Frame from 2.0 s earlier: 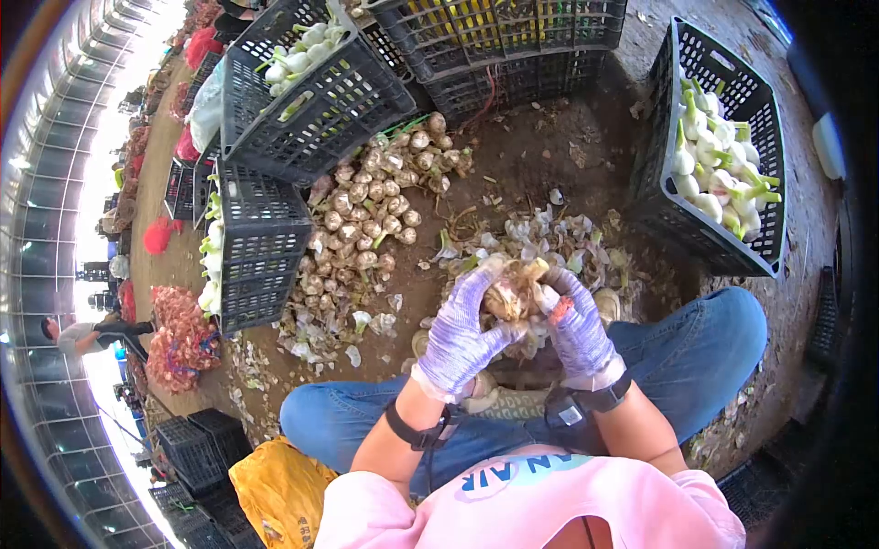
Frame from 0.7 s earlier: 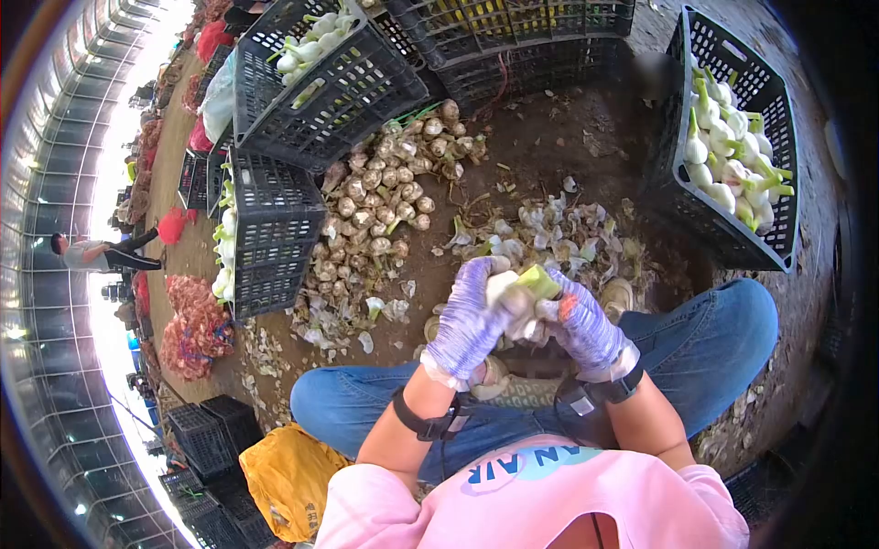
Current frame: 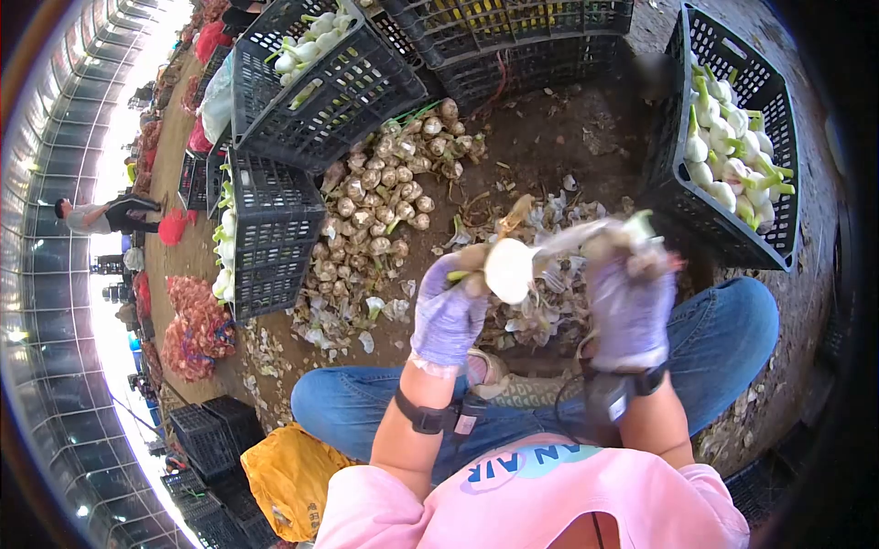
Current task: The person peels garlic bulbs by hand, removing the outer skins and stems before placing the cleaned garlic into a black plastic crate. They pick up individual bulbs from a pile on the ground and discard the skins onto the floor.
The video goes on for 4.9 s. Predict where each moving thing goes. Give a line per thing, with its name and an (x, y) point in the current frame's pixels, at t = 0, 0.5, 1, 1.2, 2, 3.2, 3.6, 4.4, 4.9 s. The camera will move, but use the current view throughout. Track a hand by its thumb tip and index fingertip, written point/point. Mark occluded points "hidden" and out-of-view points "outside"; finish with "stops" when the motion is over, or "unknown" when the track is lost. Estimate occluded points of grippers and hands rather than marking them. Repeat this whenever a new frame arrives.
garlic bulb: (508, 270) (511, 278) (516, 291) (606, 211) (772, 209) stops
garlic bulb: hidden hidden hidden hidden hidden (504, 299) (517, 289) (503, 260) (681, 102)
left hand: (479, 290)/(470, 255) (482, 281)/(508, 262) (486, 278)/(496, 266) (562, 208)/(552, 170) (392, 161)/(396, 141) (465, 259)/(515, 276) (522, 297)/(507, 258) (469, 278)/(476, 253) (604, 229)/(600, 151)
right hand: (654, 248)/(633, 227) (527, 310)/(536, 276) (550, 279)/(552, 266) (574, 247)/(570, 229) (529, 249)/(529, 238) (545, 323)/(532, 292) (593, 265)/(556, 262) (527, 307)/(553, 235) (562, 263)/(572, 242)

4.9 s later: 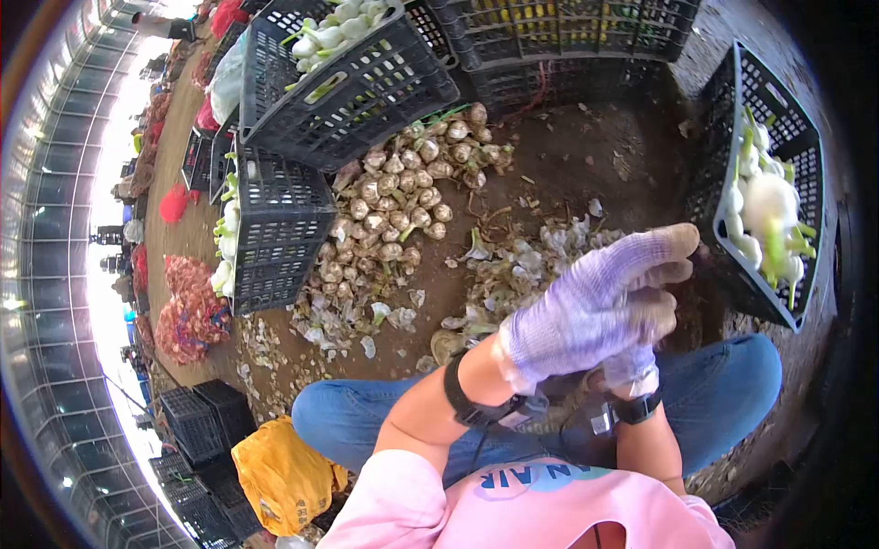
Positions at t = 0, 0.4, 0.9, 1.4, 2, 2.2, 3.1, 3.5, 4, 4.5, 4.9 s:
garlic bulb: hidden hidden (430, 208) (543, 357) (545, 338) (546, 353) (531, 346) (539, 365) (526, 385) (499, 341) (511, 296)
left hand: (668, 324)/(672, 227) (387, 196)/(364, 176) (451, 215)/(430, 197) (552, 384)/(551, 322) (511, 315)/(548, 314) (539, 325)/(538, 310) (525, 357)/(517, 303) (534, 387)/(547, 358) (526, 374)/(522, 321) (470, 308)/(500, 305) (464, 286)/(497, 282)
right hand: (594, 313)/(607, 292) (571, 286)/(576, 268) (579, 297)/(573, 288) (577, 341)/(570, 311) (581, 346)/(570, 328) (571, 361)/(559, 332) (650, 297)/(616, 276) (548, 373)/(547, 345) (562, 386)/(553, 356) (552, 387)/(546, 381) (563, 336)/(563, 305)

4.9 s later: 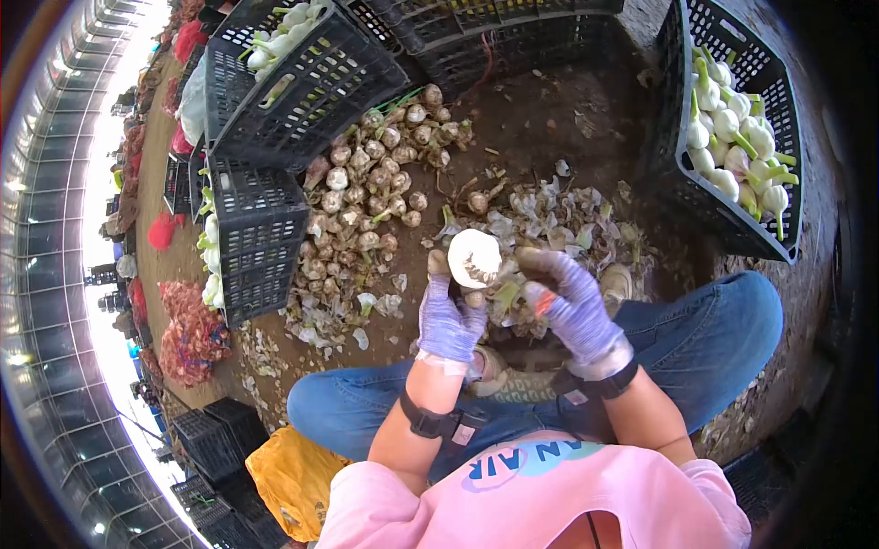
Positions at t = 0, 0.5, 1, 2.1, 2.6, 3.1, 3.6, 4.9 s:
garlic bulb: (474, 258) (492, 263) (500, 252) (707, 139) hidden hidden hidden hidden
garlic bulb: (477, 202) (477, 202) (477, 202) (477, 202) (482, 198) (513, 274) (498, 306) (495, 302)
left hand: (423, 253)/(459, 247) (440, 253)/(471, 250) (457, 255)/(494, 270) (650, 264)/(643, 226) (484, 213)/(477, 188) (516, 295)/(515, 249) (501, 349)/(493, 268) (494, 306)/(494, 266)
right hand: (528, 288)/(525, 258) (537, 273)/(530, 259) (520, 284)/(531, 241) (576, 242)/(576, 223) (548, 233)/(544, 224) (539, 266)/(529, 247) (533, 306)/(525, 289) (556, 298)/(533, 298)

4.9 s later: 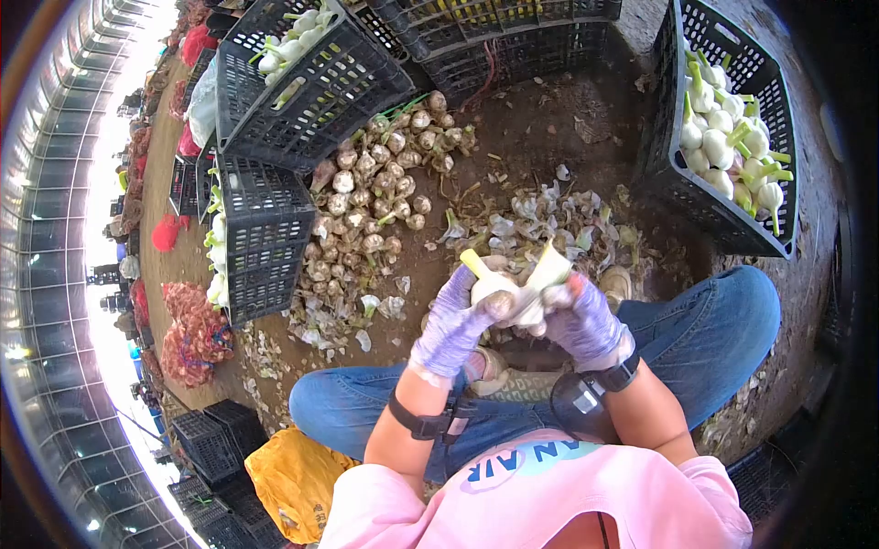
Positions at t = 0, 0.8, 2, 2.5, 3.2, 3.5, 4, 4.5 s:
garlic bulb: (496, 295) (489, 288) (716, 139) (712, 129) (708, 117) stops
garlic bulb: hidden hidden hidden hidden (443, 216) (477, 279) (498, 308) (496, 302)
left hand: (495, 294)/(495, 259) (456, 266)/(483, 263) (572, 151)/(562, 101) (449, 103)/(426, 89) (456, 219)/(441, 195) (494, 316)/(445, 228) (514, 342)/(483, 266) (489, 305)/(474, 255)
right hand: (554, 287)/(532, 288) (528, 286)/(527, 242) (550, 248)/(539, 235) (525, 256)/(524, 246) (519, 261)/(516, 253) (510, 279)/(509, 254) (523, 303)/(517, 287) (519, 308)/(516, 297)

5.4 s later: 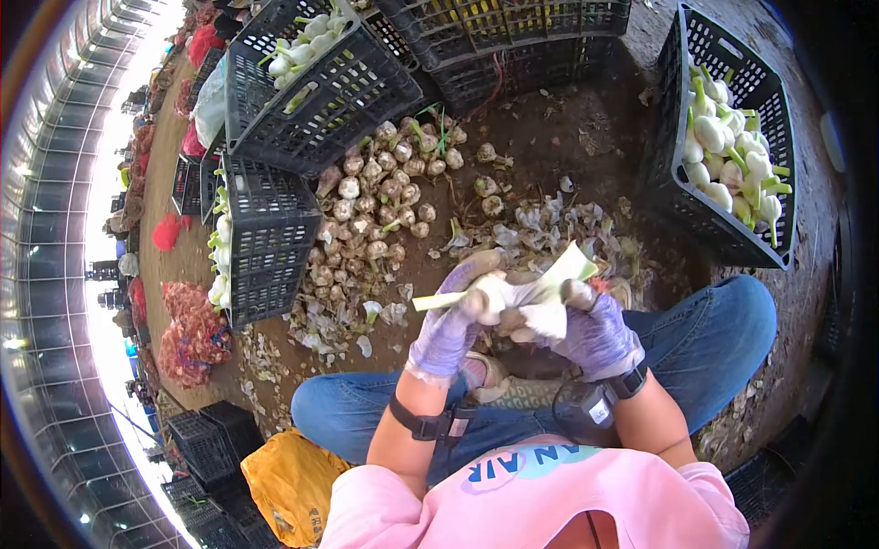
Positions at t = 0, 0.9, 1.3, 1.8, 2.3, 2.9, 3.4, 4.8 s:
garlic bulb: (490, 298) (487, 285) (508, 288) (511, 273) (735, 222) (736, 180) stops
garlic bulb: (485, 185) (485, 185) (485, 185) (485, 185) (485, 185) (489, 183) (527, 281) (495, 292)
left hand: (477, 295)/(496, 270) (460, 258)/(484, 263) (475, 260)/(506, 272) (475, 227)/(507, 237) (571, 178)/(562, 136) (485, 179)/(481, 170) (537, 310)/(521, 247) (502, 316)/(498, 265)
right hand: (571, 288)/(524, 281) (576, 299)/(561, 278) (517, 312)/(523, 285) (526, 278)/(535, 242) (561, 239)/(564, 235) (553, 246)/(552, 234) (553, 270)/(548, 250) (565, 262)/(561, 232)

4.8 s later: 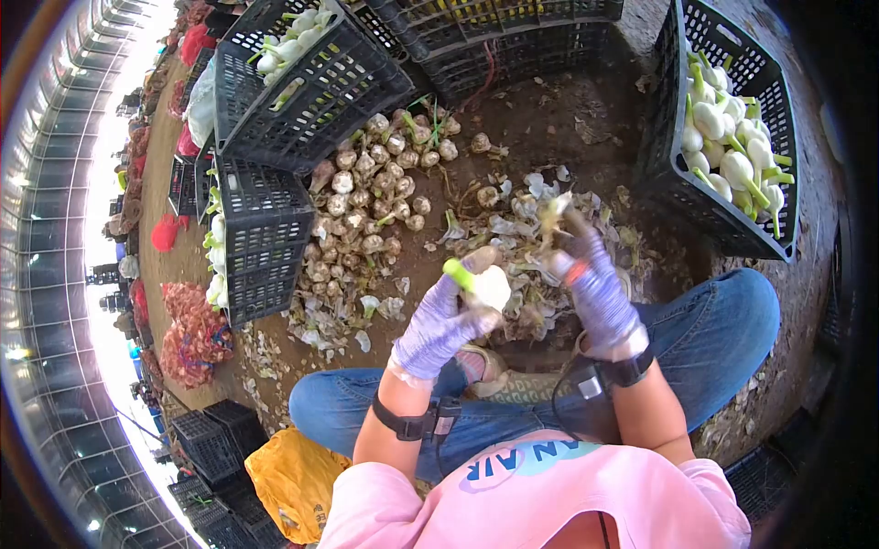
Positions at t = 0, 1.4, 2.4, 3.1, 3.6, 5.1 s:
garlic bulb: (488, 288) (504, 301) (490, 285) (503, 290) (474, 216) (487, 349)
garlic bulb: (488, 196) (488, 196) (488, 196) (488, 196) (488, 196) (499, 295)
left hand: (494, 314)/(491, 259) (479, 272)/(493, 269) (472, 298)/(457, 272) (484, 291)/(471, 294) (483, 193)/(471, 184) (467, 304)/(512, 287)
right hand: (560, 256)/(556, 224) (549, 295)/(519, 277) (535, 298)/(548, 240) (524, 287)/(524, 266) (543, 233)/(547, 217) (541, 303)/(531, 294)

